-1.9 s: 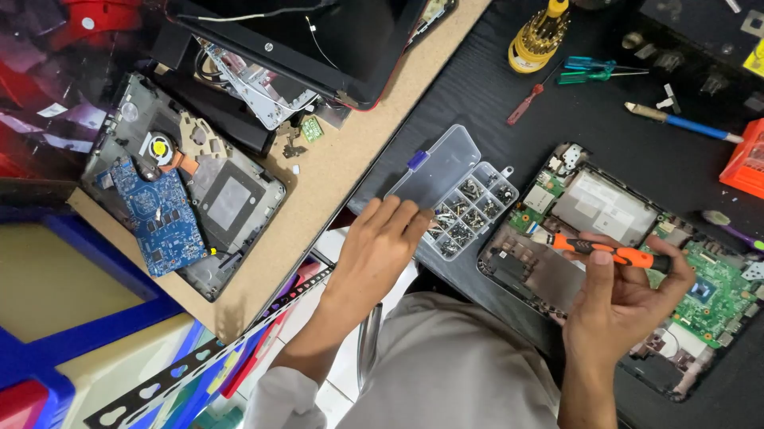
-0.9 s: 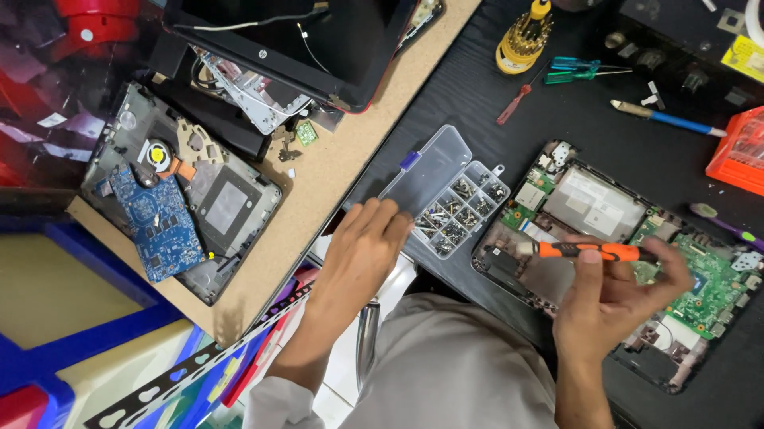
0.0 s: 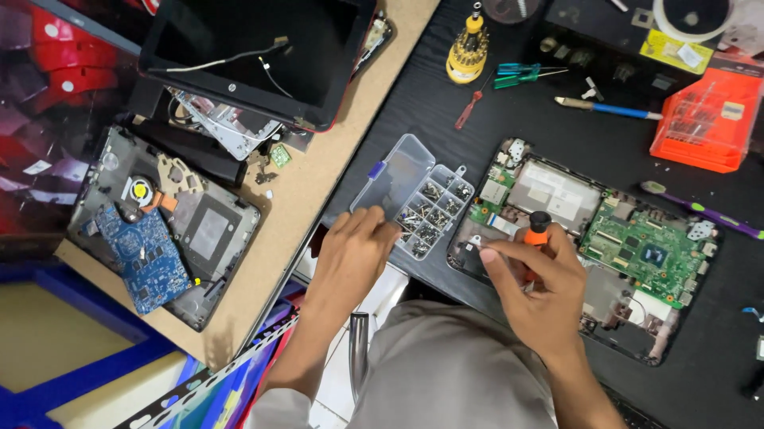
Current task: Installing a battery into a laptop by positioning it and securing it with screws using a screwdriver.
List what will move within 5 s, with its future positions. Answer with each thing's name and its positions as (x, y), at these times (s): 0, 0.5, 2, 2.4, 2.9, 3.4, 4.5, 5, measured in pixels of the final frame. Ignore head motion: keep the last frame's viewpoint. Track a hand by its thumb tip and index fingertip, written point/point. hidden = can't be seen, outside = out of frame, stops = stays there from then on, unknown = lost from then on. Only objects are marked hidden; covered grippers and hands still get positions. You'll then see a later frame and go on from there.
orange and black screwdriver: (536, 241) (564, 248) (680, 285) (659, 279) (667, 282) (665, 284) (563, 271) (543, 263)
small silver metal bracket: (475, 241) (506, 240) (606, 263) (602, 264) (608, 262) (601, 267) (509, 271) hidden
left hand: (396, 232)/(386, 242) (398, 233)/(394, 237) (596, 286)/(598, 256) (598, 272)/(601, 259) (590, 265)/(606, 252) (597, 269)/(609, 261) (510, 273)/(512, 270) (396, 202)/(395, 203)
right hand: (488, 253)/(489, 244) (520, 251)/(516, 249) (622, 288)/(615, 279) (602, 283)/(601, 271) (613, 279)/(609, 275) (610, 280)/(607, 283) (519, 282)/(517, 277) (503, 276)/(497, 269)

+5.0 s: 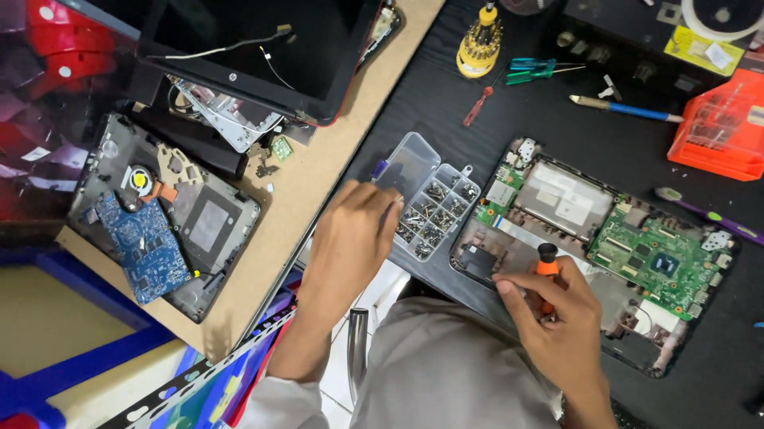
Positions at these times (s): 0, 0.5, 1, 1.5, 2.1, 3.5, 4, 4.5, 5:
orange and black screwdriver: (547, 274) (552, 259) (525, 243) (480, 228) (492, 229) (495, 236) (462, 216) (445, 204) (452, 205)
left hand: (398, 206)/(396, 206) (405, 192)/(401, 175) (360, 237)/(370, 230) (370, 232)/(396, 223) (360, 228)/(384, 228) (391, 231)/(405, 227) (380, 234)/(408, 226) (384, 232)/(405, 228) (376, 233)/(388, 231)
right hand: (505, 286)/(499, 277) (527, 277)/(506, 261) (518, 249)/(570, 205) (477, 223)/(512, 205) (487, 220)/(532, 219) (482, 230)/(534, 229) (453, 215)/(499, 213) (438, 201)/(477, 201) (443, 204)/(485, 203)

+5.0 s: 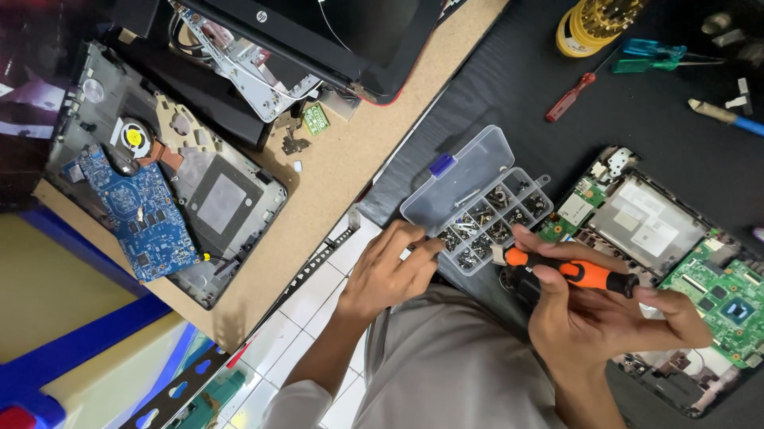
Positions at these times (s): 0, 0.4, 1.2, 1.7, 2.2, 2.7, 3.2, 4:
orange and black screwdriver: (565, 269) (568, 268) (568, 260) (507, 242) (489, 241) (505, 246) (513, 249) (552, 241)
left hand: (422, 245)/(437, 245) (422, 242)/(448, 237) (430, 242)/(438, 242) (423, 241)/(440, 242) (420, 241)/(440, 240) (420, 243)/(439, 240) (429, 248)/(444, 233) (460, 255)/(455, 241)
right hand: (543, 259)/(626, 289) (545, 256)/(632, 285) (549, 249)/(631, 275) (480, 249)/(547, 249) (465, 248)/(520, 243) (477, 248)/(547, 250) (493, 244)/(563, 252) (558, 230)/(610, 235)

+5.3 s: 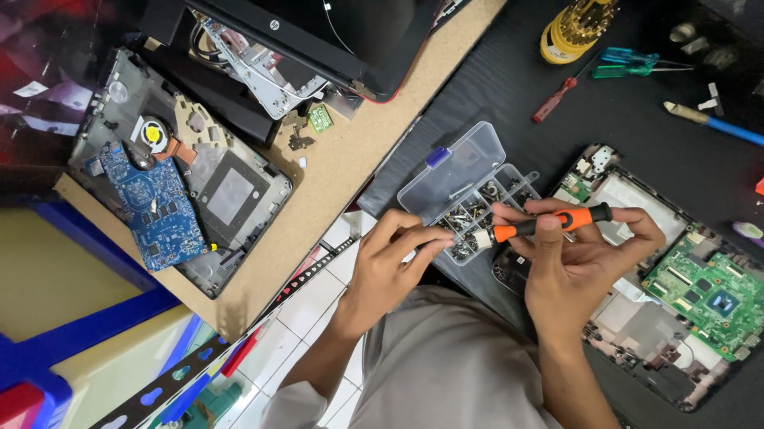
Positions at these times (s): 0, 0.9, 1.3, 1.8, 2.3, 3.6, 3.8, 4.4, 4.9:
orange and black screwdriver: (543, 223) (598, 277) (684, 377) (679, 330) (762, 378) (606, 343) (604, 327) (581, 322) (565, 318)
tiny dark screw: (457, 237) (491, 253) (558, 303) (602, 322) (641, 343) hidden hidden hidden hidden
left hand: (446, 241)/(448, 232) (482, 256)/(481, 254) (544, 294)/(540, 289) (609, 335)/(616, 336) (585, 307)/(594, 303) (545, 316)/(556, 311) (525, 303)/(553, 310) (539, 306)/(551, 315) (539, 307)/(548, 315)
right hand: (552, 212)/(599, 218) (598, 267)/(677, 296) (668, 367)/outside (723, 347)/(740, 343) outside (596, 355)/(607, 339) (633, 351)/(612, 359) (622, 359)/(571, 328) (588, 341)/(591, 340)

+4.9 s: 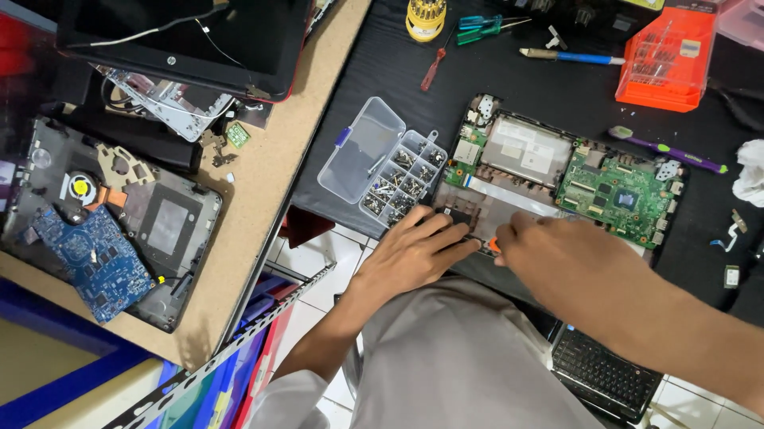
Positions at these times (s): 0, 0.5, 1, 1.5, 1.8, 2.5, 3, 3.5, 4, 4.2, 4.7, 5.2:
orange and black screwdriver: (497, 245) (500, 245) (556, 252) (532, 262) (518, 254) (507, 220) (482, 211) stops
left hand: (463, 236)/(473, 241) (465, 236)/(472, 240) (464, 230)/(472, 233) (461, 247)/(459, 234) (401, 231)/(402, 225) (375, 222)/(351, 198) (378, 215)/(347, 194) (387, 222)/(352, 192) (386, 218)/(350, 192) (388, 219)/(357, 191) (392, 224)/(355, 192) (389, 229)/(343, 198)
right hand: (521, 259)/(523, 257) (543, 277)/(514, 251) (554, 270)/(548, 248) (537, 270)/(532, 255) (516, 252)/(512, 243) (499, 217)/(517, 210) (472, 209)/(488, 204) stops

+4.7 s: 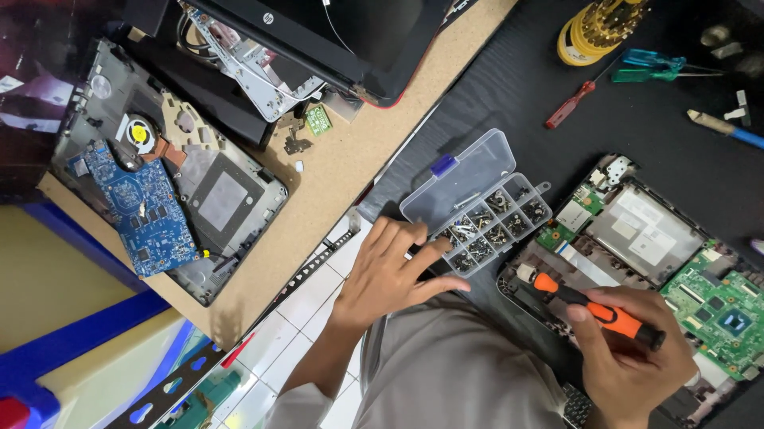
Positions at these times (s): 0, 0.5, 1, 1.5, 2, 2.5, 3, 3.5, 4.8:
orange and black screwdriver: (589, 305) (585, 302) (585, 301) (582, 298) (486, 303) (501, 275) (485, 266) (506, 281) (544, 280)
left hand: (474, 290)/(445, 244) (467, 290)/(428, 243) (469, 290)/(440, 243) (465, 287)/(430, 244) (463, 289)/(434, 253) (463, 287)/(434, 252) (461, 287)/(432, 253) (455, 269)/(432, 243) (444, 252)/(444, 255)
right hand: (579, 300)/(599, 299) (574, 297)/(594, 295) (575, 297)/(593, 295) (575, 299)/(597, 291) (476, 304)/(488, 297) (489, 279)/(516, 264) (470, 270)/(497, 253) (498, 284)/(527, 278) (551, 282)/(562, 276)

